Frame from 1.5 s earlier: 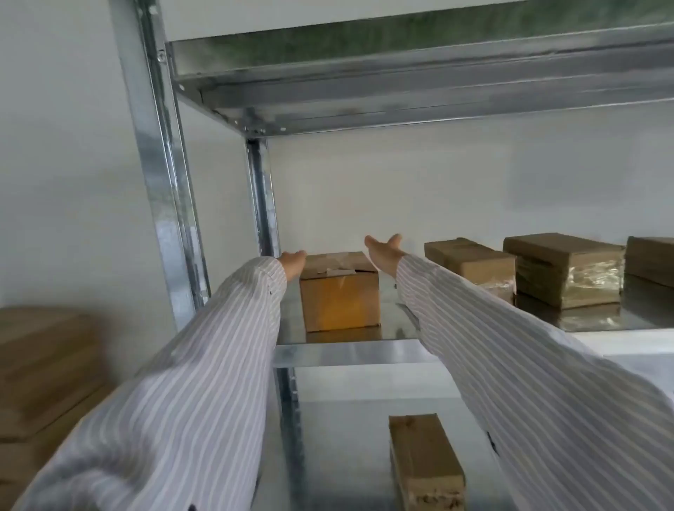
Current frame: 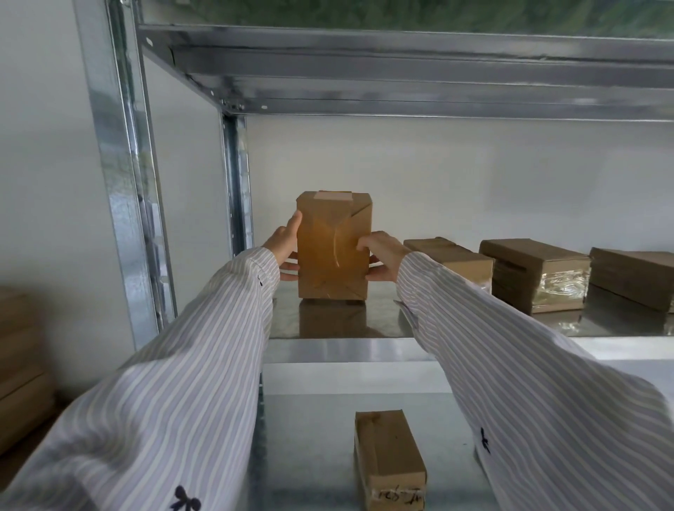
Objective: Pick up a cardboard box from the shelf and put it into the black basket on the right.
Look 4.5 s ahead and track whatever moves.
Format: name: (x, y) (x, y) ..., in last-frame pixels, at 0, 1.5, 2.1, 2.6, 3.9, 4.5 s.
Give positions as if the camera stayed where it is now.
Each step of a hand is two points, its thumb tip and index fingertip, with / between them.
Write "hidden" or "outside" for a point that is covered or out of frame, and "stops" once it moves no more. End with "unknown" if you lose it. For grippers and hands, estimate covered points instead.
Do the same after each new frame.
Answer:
cardboard box with orange tape and white note: (334, 247) (352, 228) (373, 226) (410, 230) outside outside
left hand: (299, 209)/(298, 232) (311, 229)/(316, 216) (325, 221)/(323, 195) (372, 231)/(361, 190) outside outside
right hand: (356, 248)/(360, 242) (386, 244)/(385, 214) (412, 242)/(411, 205) (459, 247)/(460, 211) unknown

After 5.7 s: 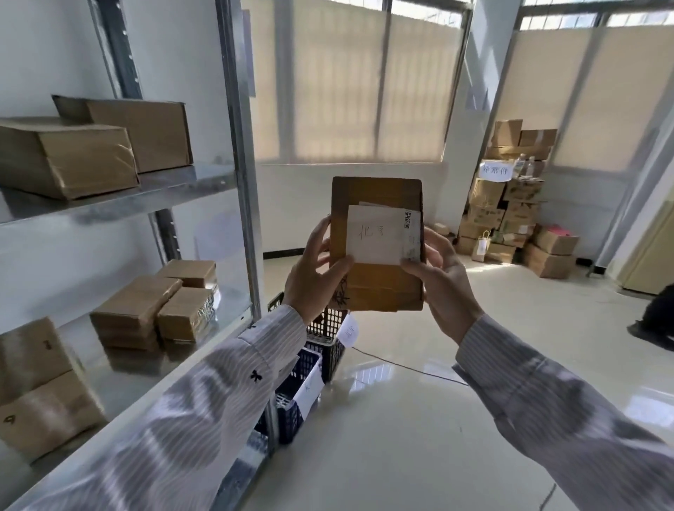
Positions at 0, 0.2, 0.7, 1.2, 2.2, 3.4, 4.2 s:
cardboard box with orange tape and white note: (377, 243) (390, 232) (365, 206) (351, 191) (330, 184) (284, 244) (288, 313)
left hand: (359, 251)/(331, 213) (375, 238)/(348, 204) (355, 210)/(338, 188) (343, 195)/(330, 177) (324, 190)/(309, 184) (282, 248)/(272, 251) (287, 312)/(281, 313)
right hand: (397, 262)/(411, 225) (407, 248)/(417, 217) (376, 216)/(386, 197) (359, 198)/(365, 185) (337, 188)/(333, 180) (289, 239)/(290, 237) (297, 309)/(294, 307)

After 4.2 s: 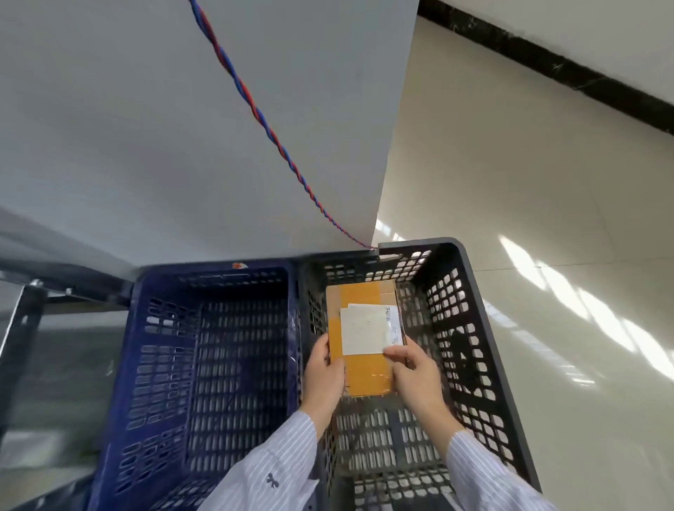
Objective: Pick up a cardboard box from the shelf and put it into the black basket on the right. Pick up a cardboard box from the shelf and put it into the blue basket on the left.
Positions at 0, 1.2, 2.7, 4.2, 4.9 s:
cardboard box with orange tape and white note: (365, 337) (347, 311) (353, 328) (353, 328) hidden
left hand: (343, 350)/(338, 329) (352, 318)/(345, 298) (344, 307)/(341, 273) unknown
right hand: (389, 362)/(381, 353) (357, 328)/(357, 309) (361, 297)/(376, 255) unknown

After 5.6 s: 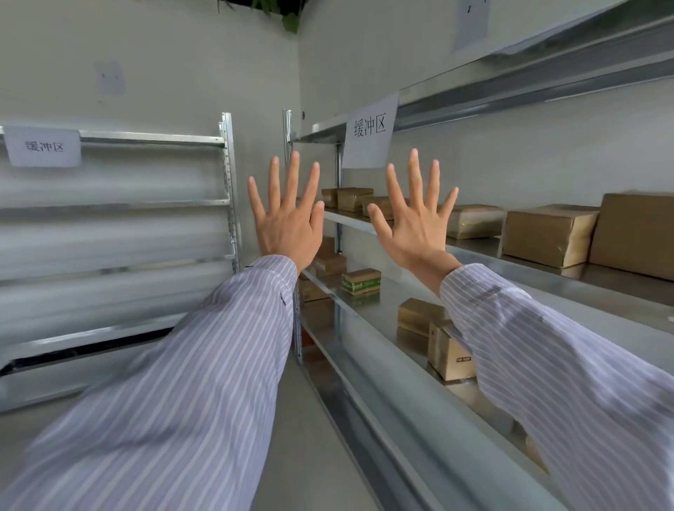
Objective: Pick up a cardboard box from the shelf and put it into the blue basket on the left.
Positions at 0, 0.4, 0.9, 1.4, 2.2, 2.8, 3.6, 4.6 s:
left hand: (320, 199)/(313, 158) (314, 184)/(310, 155) (301, 185)/(296, 164) (278, 180)/(276, 163) (290, 180)/(289, 167) (313, 174)/(312, 162) (331, 183)/(333, 192) (332, 190)/(335, 183)
right hand: (372, 204)/(391, 164) (355, 181)/(367, 153) (323, 181)/(331, 158) (294, 180)/(302, 163) (305, 181)/(311, 167) (321, 176)/(327, 164) (340, 182)/(349, 189) (339, 191)/(343, 184)

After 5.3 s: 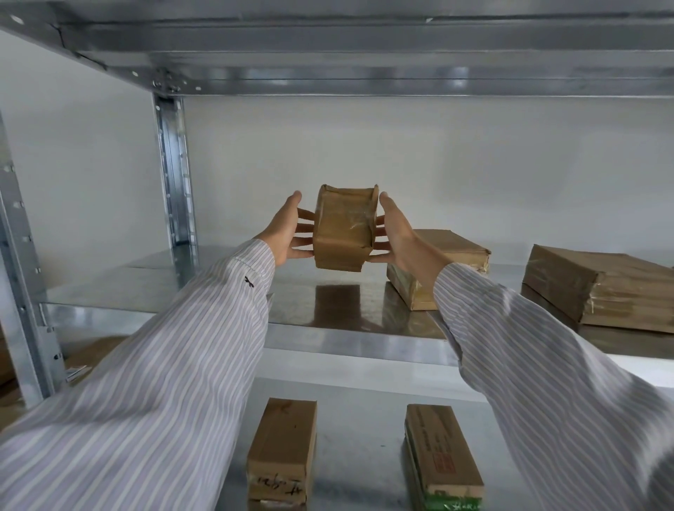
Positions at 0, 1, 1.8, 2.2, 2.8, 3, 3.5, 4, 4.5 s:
narrow cardboard box with barcode label and black writing: (344, 228) (359, 226) (396, 227) (398, 241) (593, 363) outside hidden hidden hidden
left hand: (299, 196)/(318, 218) (336, 230)/(331, 196) (364, 237)/(364, 195) (363, 257)/(367, 205) (515, 359)/(539, 308) (662, 411)/outside outside unknown
right hand: (382, 196)/(360, 225) (381, 245)/(375, 192) (420, 256)/(417, 193) (423, 275)/(428, 204) (657, 423)/(649, 307) outside unknown

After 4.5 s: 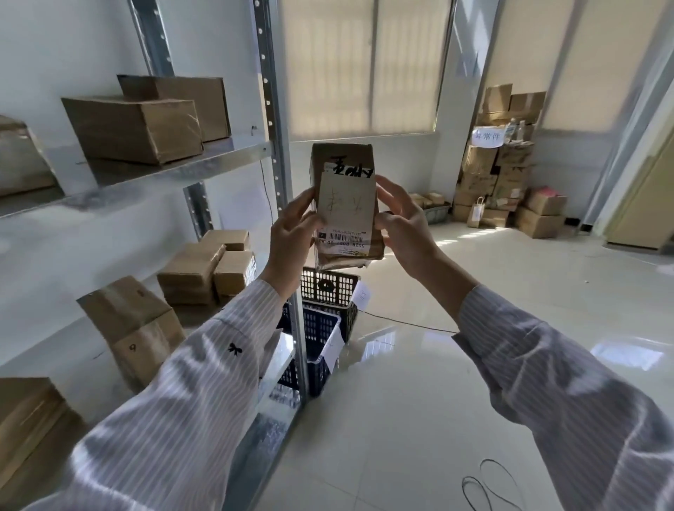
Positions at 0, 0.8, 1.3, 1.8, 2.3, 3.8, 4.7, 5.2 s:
narrow cardboard box with barcode label and black writing: (347, 204) (376, 169) (386, 158) (345, 162) (307, 169) (283, 265) (280, 327) (271, 349)
left hand: (322, 220)/(323, 188) (361, 176)/(361, 157) (378, 165)/(374, 150) (335, 166)/(335, 155) (300, 178)/(295, 169) (275, 268)/(279, 266) (277, 330)/(276, 333) (273, 349)/(265, 356)
right hand: (375, 224)/(369, 180) (392, 174)/(389, 153) (401, 161)/(394, 147) (354, 166)/(352, 153) (318, 169)/(312, 163) (288, 263)/(281, 265) (288, 327)/(279, 324) (281, 349)/(271, 346)

